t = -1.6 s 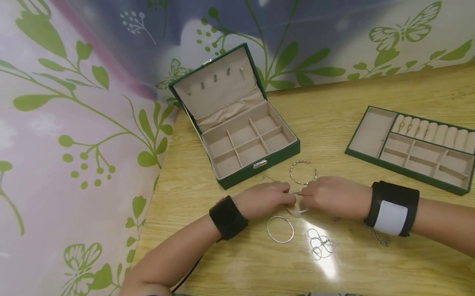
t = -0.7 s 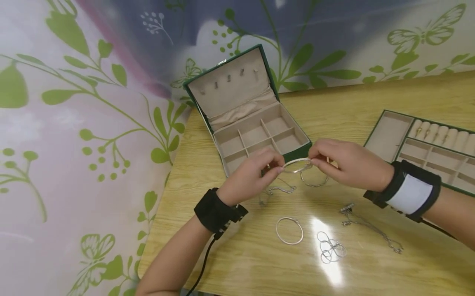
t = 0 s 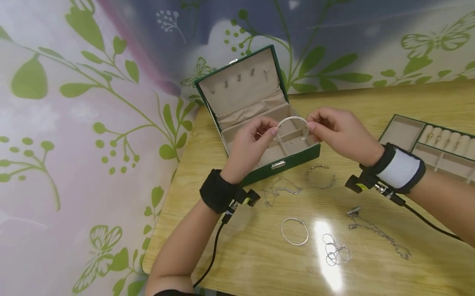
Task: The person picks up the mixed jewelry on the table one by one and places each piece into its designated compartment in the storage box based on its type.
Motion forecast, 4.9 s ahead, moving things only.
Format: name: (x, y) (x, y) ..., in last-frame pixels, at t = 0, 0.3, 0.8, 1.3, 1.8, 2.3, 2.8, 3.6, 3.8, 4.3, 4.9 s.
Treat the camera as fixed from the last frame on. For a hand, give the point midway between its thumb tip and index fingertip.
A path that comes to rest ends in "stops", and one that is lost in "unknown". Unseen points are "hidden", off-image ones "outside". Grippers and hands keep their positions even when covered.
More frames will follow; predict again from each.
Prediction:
plain silver bangle: (292, 129) (280, 121) (257, 115) (241, 135) (242, 141) (238, 147) (242, 149) stops
left hand: (275, 129) (245, 126) (229, 154) (232, 154) (231, 154) (231, 154) (231, 154) (266, 177) (277, 202) (283, 221) (284, 223)
right hand: (304, 127) (292, 119) (264, 111) (248, 128) (249, 136) (245, 135) (256, 124) (287, 164) (299, 193) (308, 234) (304, 236)

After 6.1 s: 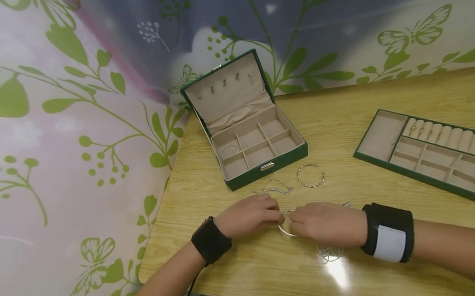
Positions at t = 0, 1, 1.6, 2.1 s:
plain silver bangle: (291, 224) (298, 165) (284, 134) (270, 125)
left hand: (278, 221) (280, 164) (266, 136) (252, 130)
right hand: (297, 226) (308, 163) (295, 130) (281, 122)

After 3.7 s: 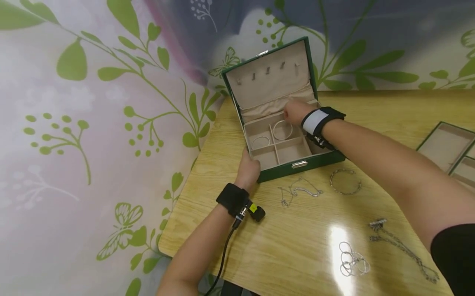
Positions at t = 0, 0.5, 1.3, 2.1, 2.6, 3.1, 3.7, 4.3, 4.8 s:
left hand: (251, 152) (253, 151) (253, 150) (261, 140) (299, 146) (326, 174) (333, 178) (335, 182) (333, 182)
right hand: (286, 120) (288, 122) (292, 122) (307, 113) (345, 148) (362, 182) (349, 191) (350, 190) (355, 176)

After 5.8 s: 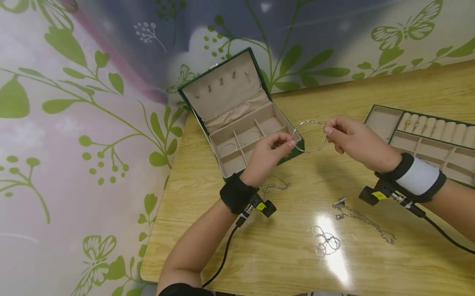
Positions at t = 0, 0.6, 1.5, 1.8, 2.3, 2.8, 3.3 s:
twisted open silver bracelet: (310, 136) (305, 137) (274, 102) (268, 112) (266, 122) stops
left hand: (292, 144) (288, 141) (217, 149) (220, 156) stops
right hand: (322, 132) (316, 135) (283, 100) (278, 104) (269, 111) stops

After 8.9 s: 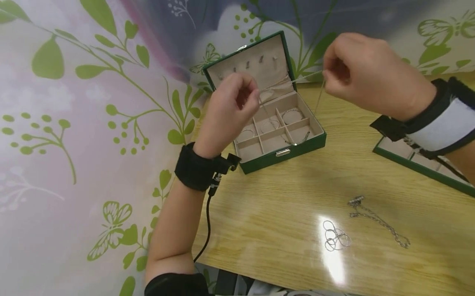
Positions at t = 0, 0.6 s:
thin silver necklace with curved pendant: (291, 130) (280, 135)
left hand: (255, 97) (243, 99)
right hand: (327, 76) (314, 83)

